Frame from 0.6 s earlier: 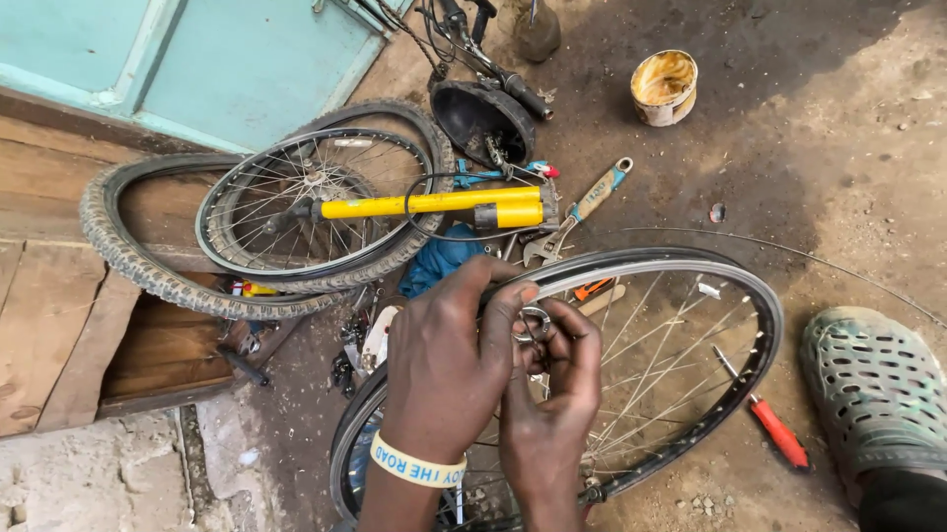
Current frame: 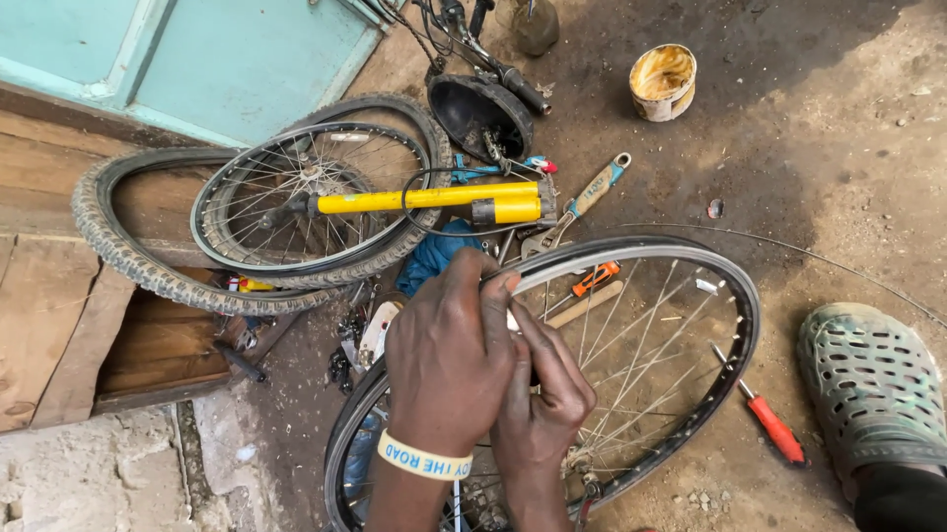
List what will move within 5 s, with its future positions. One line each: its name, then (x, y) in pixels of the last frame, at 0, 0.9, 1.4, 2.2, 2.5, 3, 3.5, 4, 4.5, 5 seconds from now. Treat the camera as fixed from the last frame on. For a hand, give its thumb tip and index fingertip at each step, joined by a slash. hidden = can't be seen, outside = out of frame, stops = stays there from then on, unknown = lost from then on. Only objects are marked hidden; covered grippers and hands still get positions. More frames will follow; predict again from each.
bicycle wheel without tire: (543, 392) (538, 391) (534, 393) (535, 391) (539, 390) (533, 389) (532, 393) (526, 394) stops
small round metal spoke wrench: (513, 321) (491, 321) (492, 322) (492, 323) (497, 324) (486, 327) (487, 329) (478, 324) stops
left hand: (508, 272)/(492, 286) (477, 290)/(471, 298) (483, 289)/(470, 295) (483, 285)/(471, 304) (489, 286)/(477, 294) (477, 291)/(469, 297) (477, 290)/(477, 290) (466, 285)/(470, 295) (460, 287)/(460, 300) (464, 285)/(456, 307)
right hand: (521, 338)/(516, 304) (482, 343)/(510, 305) (511, 335)/(509, 308) (492, 337)/(484, 314) (519, 319)/(507, 311) (484, 349)/(500, 307) (509, 322)/(488, 313) (471, 352)/(496, 305) (497, 327)/(475, 315) (468, 339)/(475, 305)

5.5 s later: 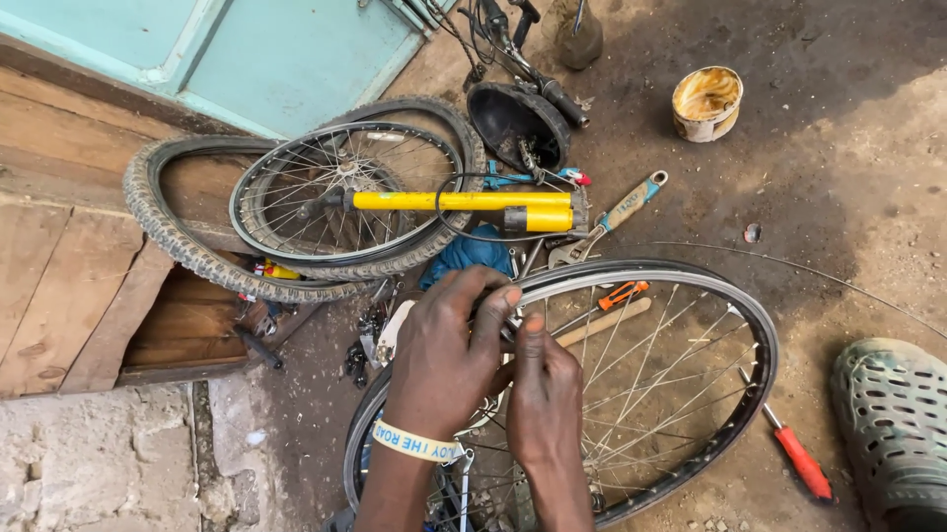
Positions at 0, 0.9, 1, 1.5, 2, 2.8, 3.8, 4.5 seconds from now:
small round metal spoke wrench: (511, 330) (522, 329) (516, 330) (516, 330) (514, 332) (521, 319) (551, 317) (566, 314)
left hand: (508, 290)/(506, 300) (517, 290)/(502, 294) (512, 290)/(500, 298) (515, 289)/(498, 297) (512, 290)/(493, 287) (517, 291)/(498, 299) (530, 291)/(515, 303) (544, 298)/(536, 272)
right hand: (536, 323)/(515, 383) (549, 325)/(515, 320) (546, 323)/(511, 374) (511, 347)/(520, 311) (547, 327)/(511, 375) (521, 325)/(516, 327) (571, 319)/(575, 309) (555, 331)/(599, 306)

